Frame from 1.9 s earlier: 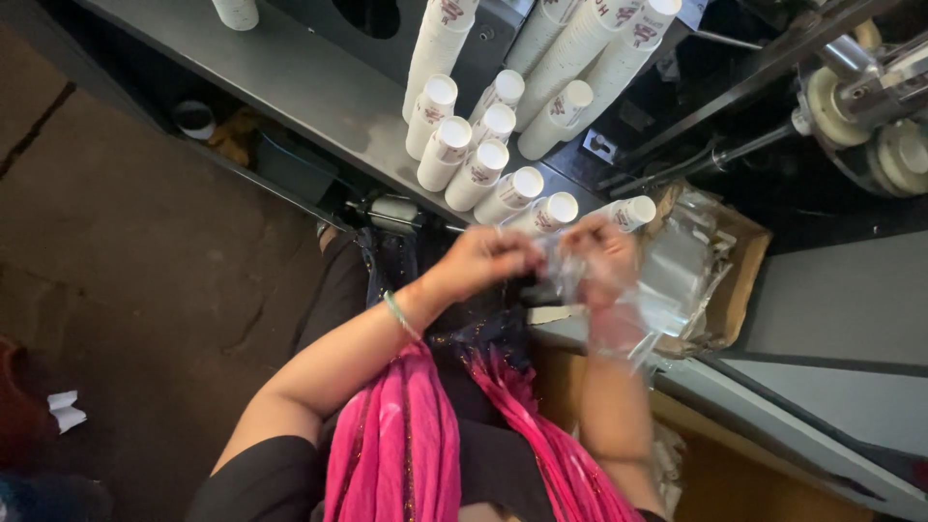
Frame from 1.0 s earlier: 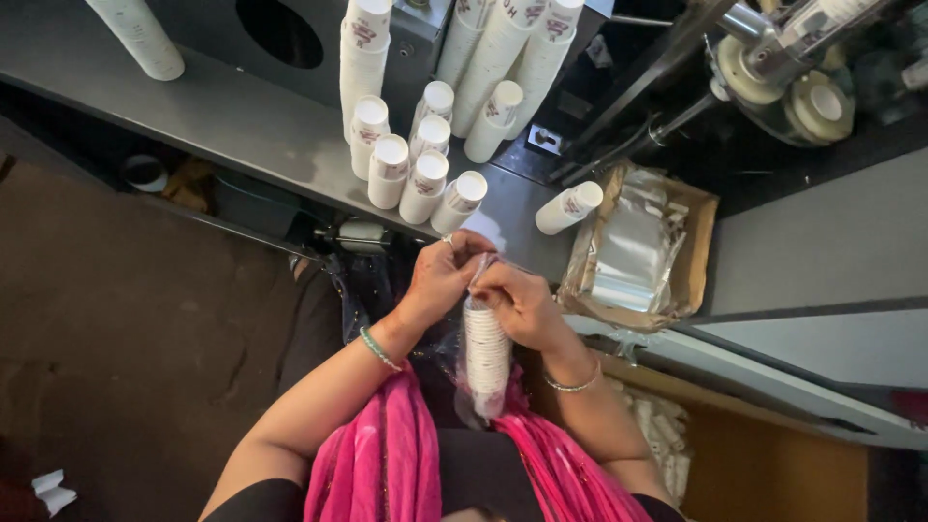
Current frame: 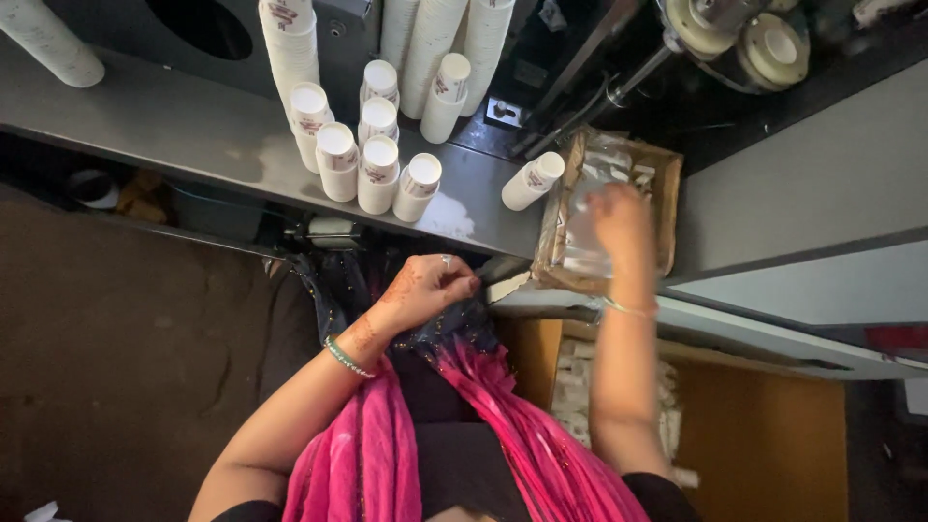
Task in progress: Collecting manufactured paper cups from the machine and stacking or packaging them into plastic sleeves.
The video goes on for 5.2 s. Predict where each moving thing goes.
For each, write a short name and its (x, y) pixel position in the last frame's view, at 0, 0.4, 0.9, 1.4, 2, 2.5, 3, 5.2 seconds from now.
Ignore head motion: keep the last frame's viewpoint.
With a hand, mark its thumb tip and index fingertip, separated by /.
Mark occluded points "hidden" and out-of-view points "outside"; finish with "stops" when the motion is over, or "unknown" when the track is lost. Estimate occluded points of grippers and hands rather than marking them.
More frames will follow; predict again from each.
clear plastic sleeve: (594, 225) (602, 199) (549, 326) (490, 288) (510, 207) (459, 254) (449, 287) hidden
short stack of paper cups: (416, 188) (416, 188) (416, 188) (416, 188) (416, 188) (447, 249) (434, 305) hidden
left hand: (470, 282)/(470, 280) (468, 265)/(474, 268) (491, 240)/(490, 247) (451, 237)/(457, 246) (424, 194)/(434, 190) (419, 224)/(421, 216) (476, 269)/(478, 242) (475, 171)/(472, 171)
right hand: (594, 199)/(604, 192) (611, 204)/(612, 194) (547, 270)/(526, 271) (491, 247)/(486, 254) (468, 155)/(470, 150) (457, 195)/(454, 190) (505, 204)/(503, 200) unknown

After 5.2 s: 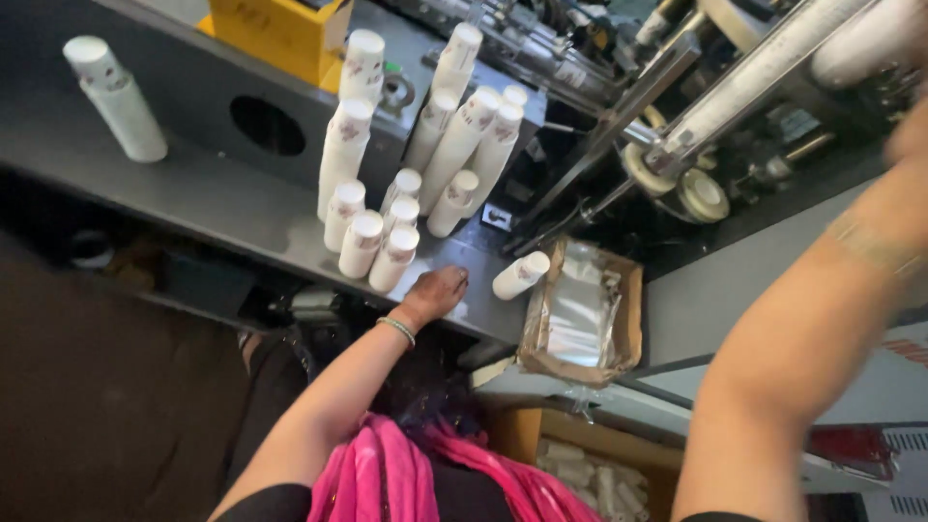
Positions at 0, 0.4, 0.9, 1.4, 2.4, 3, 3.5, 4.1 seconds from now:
long stack of paper cups: hidden (590, 300) (506, 281) (497, 266) (543, 270) (568, 264) (490, 267) (482, 259)
left hand: (463, 281)/(460, 281) (436, 221)/(462, 228) (403, 280)/(392, 266) (449, 323)/(438, 292) (463, 299)/(453, 269) (451, 312)/(442, 278) (421, 313)/(416, 304) (422, 296)/(421, 309)

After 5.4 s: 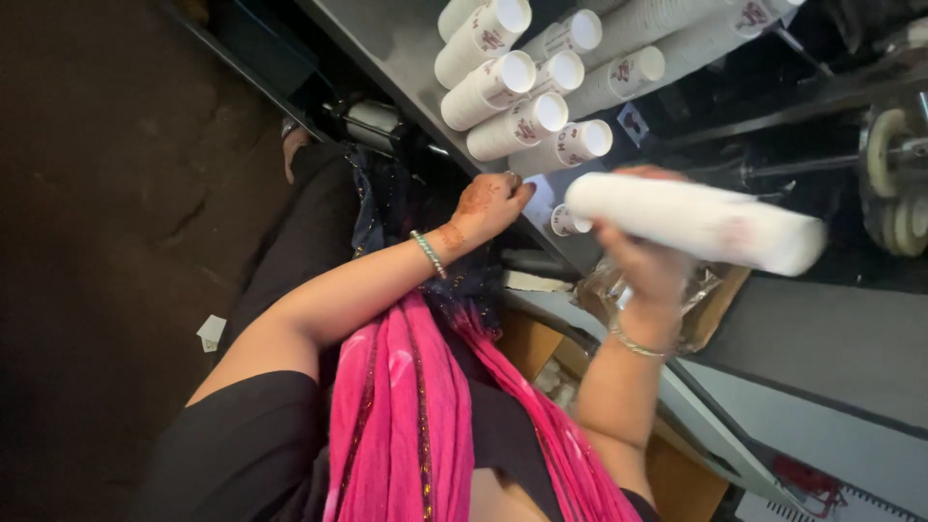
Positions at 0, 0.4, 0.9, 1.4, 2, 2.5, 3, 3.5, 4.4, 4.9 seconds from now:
long stack of paper cups: (693, 220) (564, 177) (574, 167) (691, 183) hidden hidden hidden hidden hidden hidden
short stack of paper cups: (628, 217) (628, 217) (628, 217) (628, 217) (615, 184) (560, 164) (555, 159) (516, 126) stops
short stack of paper cups: (616, 81) (616, 81) (616, 81) (616, 81) (616, 81) (616, 81) (616, 81) (667, 64) (620, 176) (573, 181)
left hand: (534, 184)/(520, 195) (500, 193)/(494, 195) (535, 181)/(516, 198) (543, 190)/(528, 197) (550, 192)/(542, 188) (533, 179)/(515, 189) (540, 178)/(526, 191) (531, 199)/(518, 198) (554, 186)/(540, 178) (536, 208)/(536, 171)
right hand: (592, 219)/(635, 182) (517, 201)/(525, 179) (559, 193)/(580, 153) (642, 189)/(697, 155) (618, 196)/(652, 173) (550, 184)/(577, 146) (562, 179)/(596, 141) (645, 78)/(683, 52) (628, 196)/(647, 171) (580, 204)/(605, 161)

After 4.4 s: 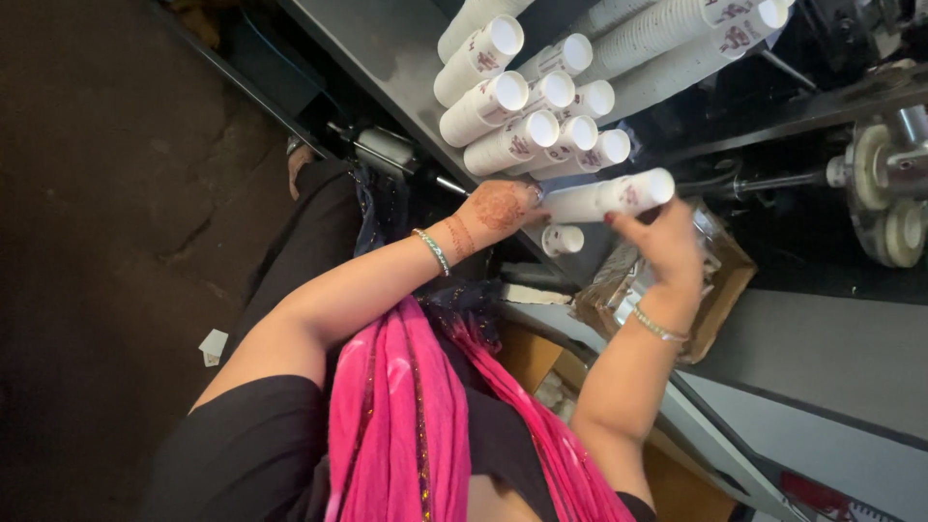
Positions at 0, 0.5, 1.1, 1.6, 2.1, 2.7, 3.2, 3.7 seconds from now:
short stack of paper cups: (602, 199) (553, 205) (524, 181) (520, 188) (510, 198) stops
single printed paper cup: (563, 241) (563, 241) (563, 241) (563, 241) (563, 241) (586, 242) (419, 274) outside
left hand: (540, 209)/(527, 202) (523, 231)/(522, 195) (515, 197)/(496, 205) (515, 199)/(502, 207) (439, 292)/(429, 289) (428, 305)/(425, 298) (417, 307)/(407, 285) outside
right hand: (611, 217)/(629, 192) (561, 227)/(583, 186) (535, 197)/(564, 164) (559, 198)/(597, 172) (582, 230)/(598, 217) (578, 240)/(585, 230) (426, 231)/(425, 264) (312, 324)/(315, 313)

